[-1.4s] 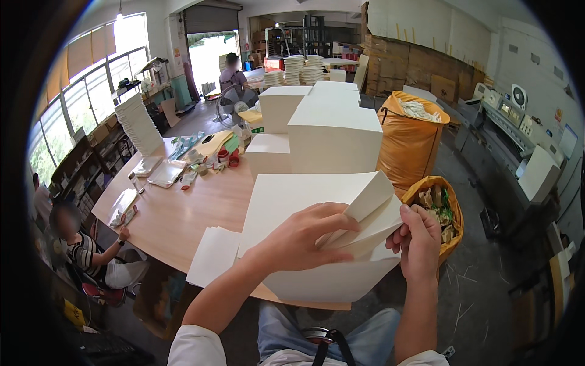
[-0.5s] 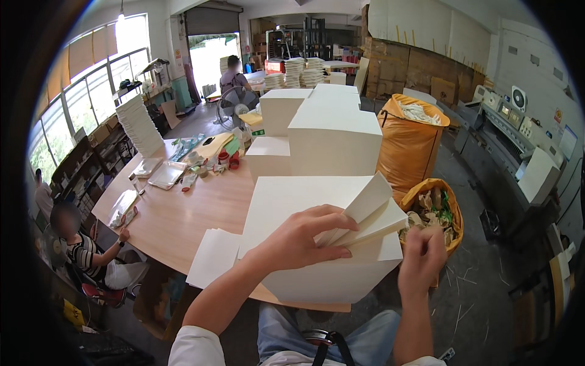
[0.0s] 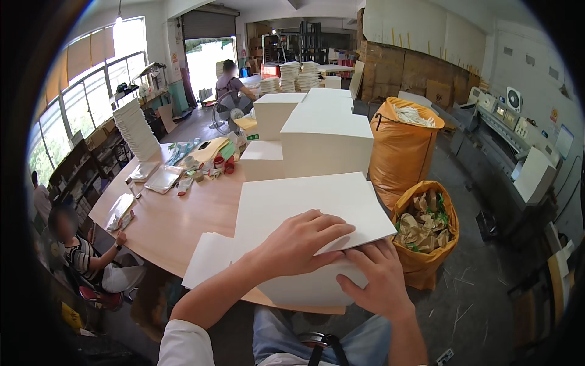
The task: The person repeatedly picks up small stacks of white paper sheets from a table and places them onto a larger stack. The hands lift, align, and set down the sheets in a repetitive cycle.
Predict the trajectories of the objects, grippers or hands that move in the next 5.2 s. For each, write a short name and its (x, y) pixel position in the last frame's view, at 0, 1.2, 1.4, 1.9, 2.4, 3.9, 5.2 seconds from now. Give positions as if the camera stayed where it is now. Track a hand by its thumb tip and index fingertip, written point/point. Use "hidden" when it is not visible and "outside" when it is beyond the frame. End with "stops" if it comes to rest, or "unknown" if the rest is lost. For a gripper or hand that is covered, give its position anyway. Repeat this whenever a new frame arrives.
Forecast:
left hand: (340, 257)/(353, 229) (344, 262)/(352, 232) (341, 260)/(354, 230) (338, 240)/(358, 219) (341, 256)/(354, 229) (337, 240)/(356, 222) (340, 252)/(352, 211)
right hand: (341, 275)/(345, 253) (393, 211)/(392, 236) (397, 211)/(395, 238) (382, 217)/(387, 240) (397, 211)/(393, 238) (382, 214)/(384, 238) (380, 256)/(388, 255)

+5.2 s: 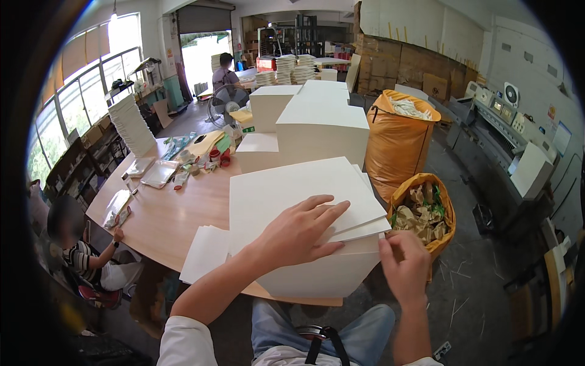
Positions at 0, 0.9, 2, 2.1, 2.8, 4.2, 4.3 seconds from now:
left hand: (335, 243)/(347, 202) (340, 250)/(355, 217) (338, 252)/(350, 222) (339, 248)/(352, 221) (338, 250)/(349, 224) (270, 241)/(278, 211) (251, 241)/(253, 212)
right hand: (375, 247)/(383, 246) (384, 203)/(386, 230) (385, 206)/(388, 232) (387, 207)/(389, 233) (389, 205)/(389, 230) (331, 278)/(343, 244) (331, 277)/(344, 244)

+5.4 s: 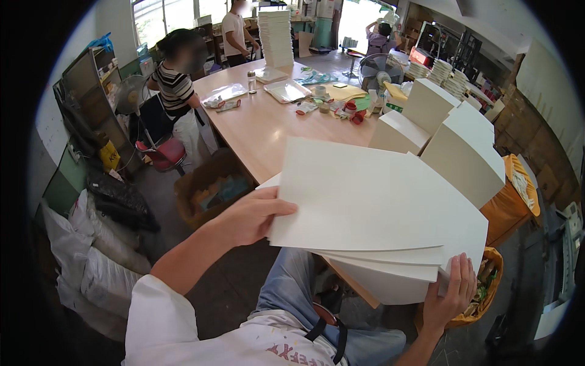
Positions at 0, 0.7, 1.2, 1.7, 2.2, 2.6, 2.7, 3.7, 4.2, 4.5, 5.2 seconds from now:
batch of white paper sheets: (358, 201) (295, 189) (316, 184) stops
left hand: (295, 206)/(306, 196) (274, 204)/(276, 200) (301, 150)/(304, 141) (442, 245)/(445, 244) (437, 265)/(456, 246) (436, 264)/(455, 244) (447, 259)/(463, 237) (436, 267)/(454, 250) (436, 265)/(456, 251) (436, 264)/(454, 250) (441, 262)/(461, 244)
right hand: (438, 273)/(456, 259) (439, 280)/(457, 266) (476, 301)/(474, 294) (471, 284)/(463, 306) (491, 261)/(481, 283) (498, 260)/(483, 282) (497, 257)/(481, 280) (498, 257)/(482, 278) (496, 256)/(482, 277) (486, 274)/(475, 285) (429, 274)/(447, 262)

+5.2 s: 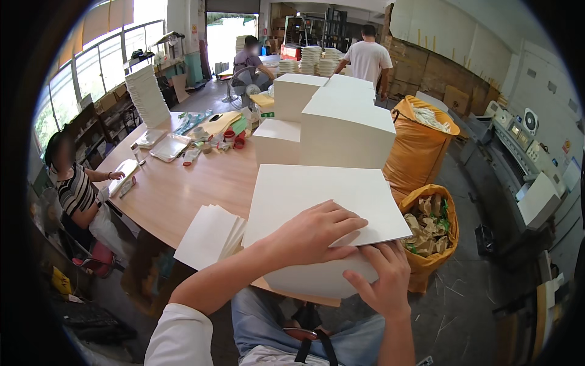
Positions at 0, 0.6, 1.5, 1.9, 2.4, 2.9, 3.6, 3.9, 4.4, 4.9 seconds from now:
left hand: (352, 251)/(365, 223) (348, 234)/(364, 228) (348, 249)/(372, 225) (352, 245)/(373, 207) (349, 259)/(367, 234) (350, 238)/(373, 222) (352, 240)/(366, 230) (349, 258)/(365, 237) (354, 262)/(385, 242) (356, 249)/(379, 213)
right hand: (342, 270)/(360, 247) (387, 231)/(400, 251) (423, 216)/(412, 246) (439, 218)/(410, 245) (408, 218)/(407, 245) (406, 219)/(401, 246) (401, 222)/(398, 244) (411, 221)/(405, 241) (355, 277)/(359, 255) (397, 257)/(408, 270)

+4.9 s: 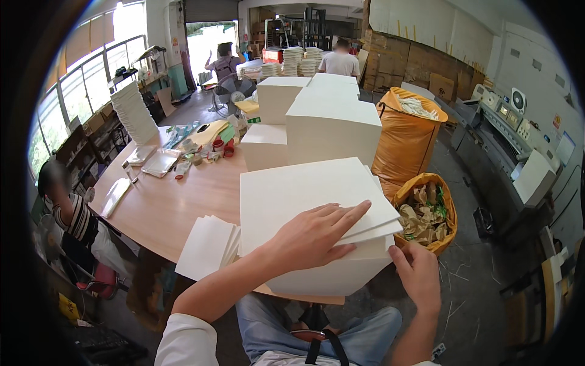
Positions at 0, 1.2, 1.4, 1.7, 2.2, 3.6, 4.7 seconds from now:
batch of white paper sheets: (308, 198) (306, 196) (305, 196) (305, 196) (305, 196) (310, 199) (317, 232)
left hand: (351, 245)/(370, 207) (347, 242)/(370, 223) (346, 241)/(365, 227) (347, 259)/(362, 232) (349, 250)/(363, 233) (349, 263)/(373, 241) (245, 286)/(255, 265)
right hand: (393, 249)/(406, 261) (405, 215)/(398, 241) (396, 214)/(393, 239) (400, 213)/(397, 239) (398, 212)/(397, 236) (345, 277)/(351, 250) (351, 269)/(365, 245)

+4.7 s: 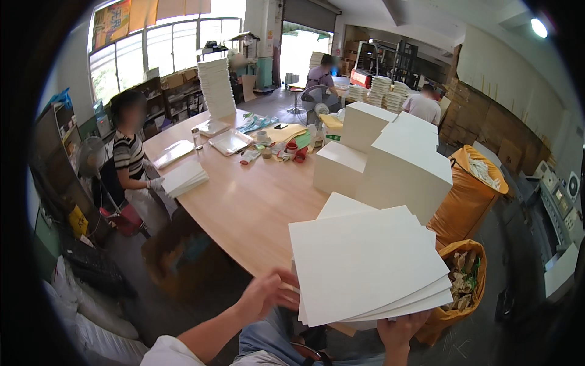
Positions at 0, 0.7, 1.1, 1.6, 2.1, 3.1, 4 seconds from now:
batch of white paper sheets: (366, 264) (244, 203) (260, 247) (267, 245) stops
left hand: (285, 287)/(299, 271) (219, 238)/(226, 233) (246, 266)/(251, 265) (238, 201)/(243, 202) (388, 273)/(391, 269) (387, 284)/(410, 262) (385, 293)/(403, 275)
right hand: (380, 307)/(402, 290) (391, 303)/(406, 288) (390, 305)/(407, 290) (436, 306)/(430, 301) (421, 304)/(428, 323) (441, 270)/(433, 295) (446, 273)/(434, 296)

